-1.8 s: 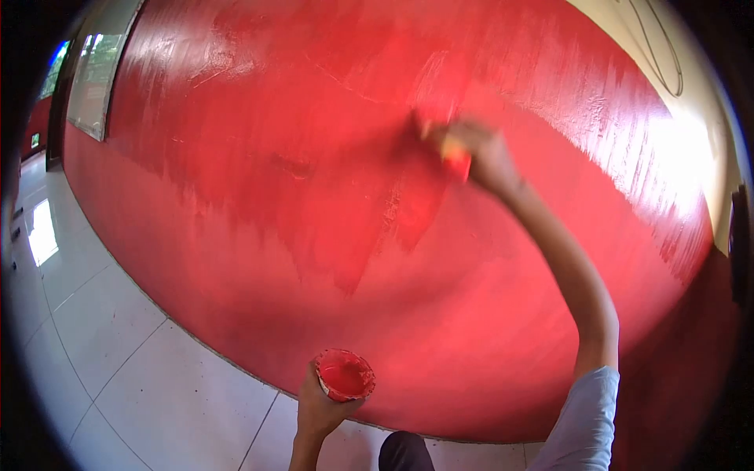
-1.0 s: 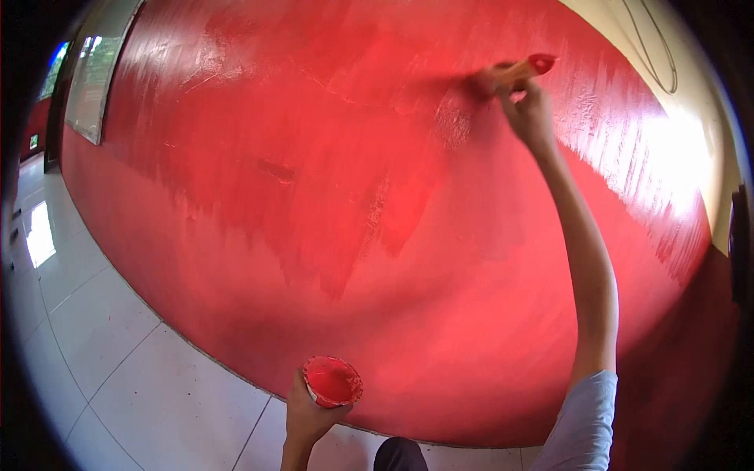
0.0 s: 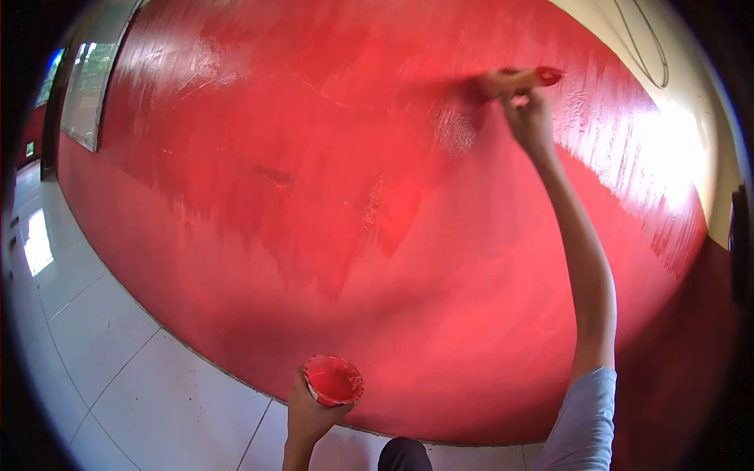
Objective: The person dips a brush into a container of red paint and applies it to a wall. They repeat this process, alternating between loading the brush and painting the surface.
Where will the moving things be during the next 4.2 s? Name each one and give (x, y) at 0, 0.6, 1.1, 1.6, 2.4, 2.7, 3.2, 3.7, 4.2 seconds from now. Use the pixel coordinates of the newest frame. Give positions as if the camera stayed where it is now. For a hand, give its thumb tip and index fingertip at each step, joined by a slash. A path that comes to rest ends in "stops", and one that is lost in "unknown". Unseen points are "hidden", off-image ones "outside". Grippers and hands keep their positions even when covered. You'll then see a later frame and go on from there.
small container of red paint: (333, 382) (322, 379) (311, 378) (293, 375) (284, 378) (281, 376) (285, 371) (283, 376) (290, 376)
paintbrush with yellow and red handle: (516, 81) (441, 202) (384, 283) (362, 308) (431, 185) (393, 205) (393, 179) (330, 360) (409, 69)
left hand: (358, 402)/(316, 366) (347, 398)/(308, 363) (341, 394)/(295, 361) (326, 389)/(276, 356) (319, 391)/(267, 358) (315, 391)/(264, 356) (317, 387)/(268, 354) (317, 390)/(266, 358) (324, 391)/(274, 360)
right hand: (493, 100)/(488, 91) (424, 236)/(415, 227) (391, 297)/(373, 287) (367, 310)/(353, 301) (420, 179)/(416, 172) (383, 226)/(375, 219) (382, 202)/(371, 191) (342, 351)/(325, 345) (404, 94)/(400, 82)

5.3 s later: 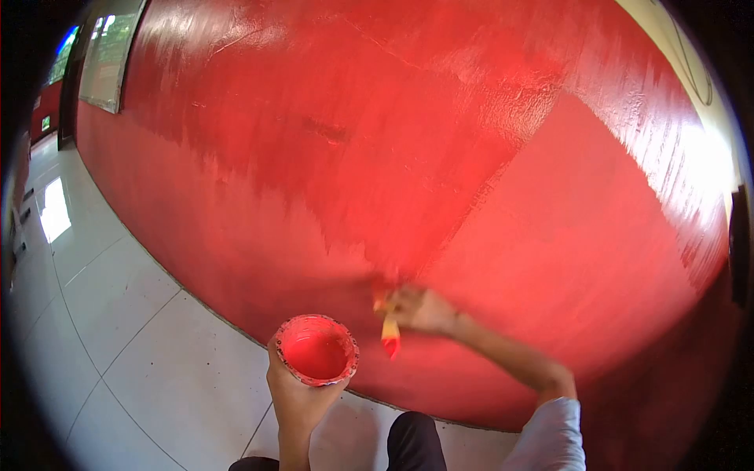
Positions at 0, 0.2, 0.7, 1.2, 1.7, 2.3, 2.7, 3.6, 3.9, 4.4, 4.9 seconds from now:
small container of red paint: (316, 350) (321, 351) (347, 350) (352, 358) (353, 361) (361, 366) (360, 368) (359, 365) (343, 361) (372, 389) (386, 399)
paintbrush with yellow and red handle: (386, 318) (408, 266) (507, 167) (547, 148) (463, 296) (461, 277) (511, 212) (413, 341) (416, 398) (445, 388) (448, 374)
left hand: (353, 369)/(299, 331) (359, 369)/(304, 330) (380, 368)/(329, 330) (383, 376)/(339, 339) (384, 380)/(342, 346) (389, 383)/(348, 349) (389, 385)/(346, 349) (387, 383)/(344, 348) (372, 379)/(335, 346) (389, 408)/(365, 374) (405, 417)/(378, 380)
right hand: (402, 304)/(382, 298) (419, 276)/(407, 271) (508, 165)/(499, 152) (532, 161)/(526, 153) (471, 289)/(457, 279) (471, 271)/(459, 265) (489, 228)/(485, 216) (423, 335)/(409, 329) (404, 398)/(413, 389) (444, 390)/(450, 383) (450, 378)/(457, 360)

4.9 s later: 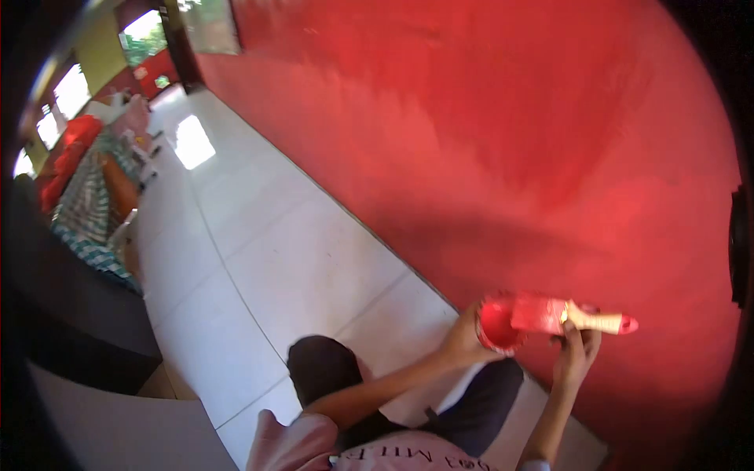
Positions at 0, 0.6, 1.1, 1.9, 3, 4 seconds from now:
paintbrush with yellow and red handle: (573, 318) (544, 309) (533, 302) (540, 305) (581, 307) (555, 324)
right hand: (573, 323)/(586, 305) (527, 323)/(527, 300) (515, 316)/(517, 297) (521, 317)/(524, 300) (558, 313)/(566, 292) (560, 327)/(561, 317)

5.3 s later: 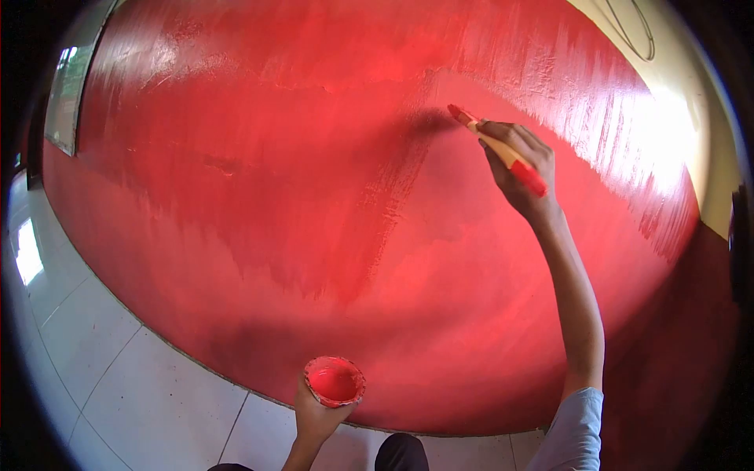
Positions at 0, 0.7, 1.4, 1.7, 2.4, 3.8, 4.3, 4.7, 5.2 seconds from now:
small container of red paint: (333, 383) (330, 381) (329, 381) (329, 378) (329, 379) (329, 374) (323, 367) (319, 363) (296, 352)
paintbrush with yellow and red handle: (495, 146) (486, 114) (463, 173) (498, 55) (436, 141) (455, 132) (435, 155) (441, 113) (351, 311)
left hand: (361, 399)/(321, 368) (357, 398)/(316, 366) (355, 403)/(316, 365) (355, 397)/(316, 362) (355, 400)/(316, 360) (353, 395)/(317, 359) (348, 389)/(308, 351) (344, 380)/(305, 348) (326, 371)/(287, 338)
right hand: (489, 150)/(480, 129) (472, 137)/(462, 122) (467, 166)/(451, 154) (480, 74)/(471, 63) (436, 136)/(422, 133) (429, 150)/(418, 138) (411, 183)/(400, 164) (423, 132)/(414, 127) (365, 303)/(343, 299)

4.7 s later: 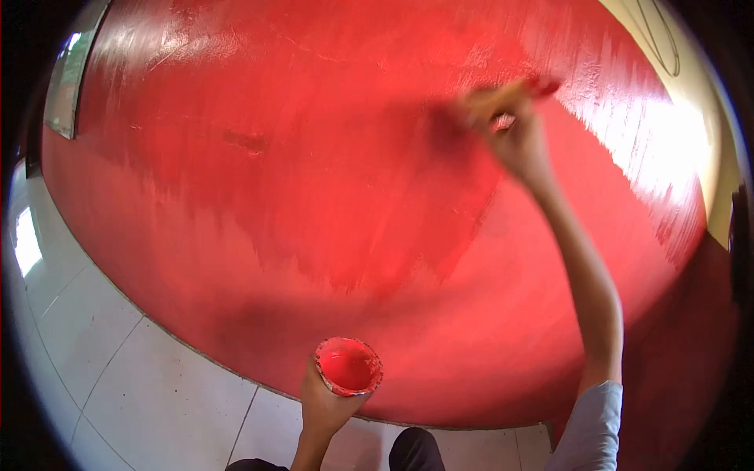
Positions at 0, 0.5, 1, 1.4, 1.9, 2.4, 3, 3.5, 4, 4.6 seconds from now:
small container of red paint: (348, 367) (322, 356) (308, 357) (307, 359) (310, 362) (320, 367) (322, 369) (323, 371) (332, 375) (331, 383)
paintbrush with yellow and red handle: (500, 100) (382, 311) (527, 14) (387, 355) (573, 31) (402, 353) (530, 160) (592, 42) (415, 359) (495, 234)
left hand: (376, 386)/(332, 352) (355, 376)/(312, 342) (338, 377)/(293, 342) (343, 378)/(293, 344) (341, 382)/(299, 345) (350, 388)/(308, 354) (352, 391)/(311, 351) (353, 392)/(311, 352) (361, 395)/(320, 361) (358, 404)/(321, 366)
right hand: (477, 118)/(469, 112) (397, 301)/(375, 298) (502, 35)/(504, 29) (398, 342)/(377, 333) (548, 47)/(551, 39) (411, 349)/(391, 337) (530, 161)/(522, 148) (570, 56)/(570, 48) (424, 357)/(412, 349) (491, 228)/(486, 218)

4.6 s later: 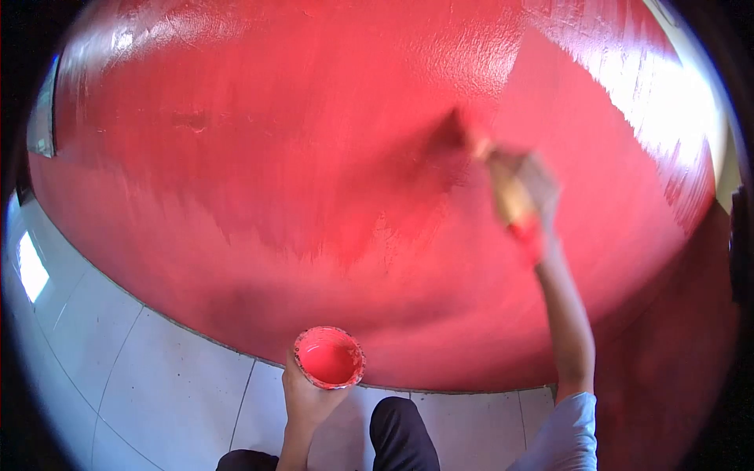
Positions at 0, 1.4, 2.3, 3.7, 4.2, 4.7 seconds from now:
small container of red paint: (329, 358) (332, 353) (362, 382) (358, 369) (352, 371) (337, 369)
paintbrush with yellow and red handle: (500, 183) (408, 391) (413, 359) (409, 342) (402, 360) (555, 233)
left hand: (359, 379)/(315, 341) (363, 366)/(318, 338) (385, 398)/(344, 362) (382, 384)/(346, 353) (374, 385)/(339, 357) (364, 385)/(328, 356)
right hand: (493, 176)/(487, 164) (403, 393)/(406, 384) (397, 371)/(395, 356) (407, 346)/(412, 334) (399, 364)/(401, 356) (537, 259)/(533, 245)

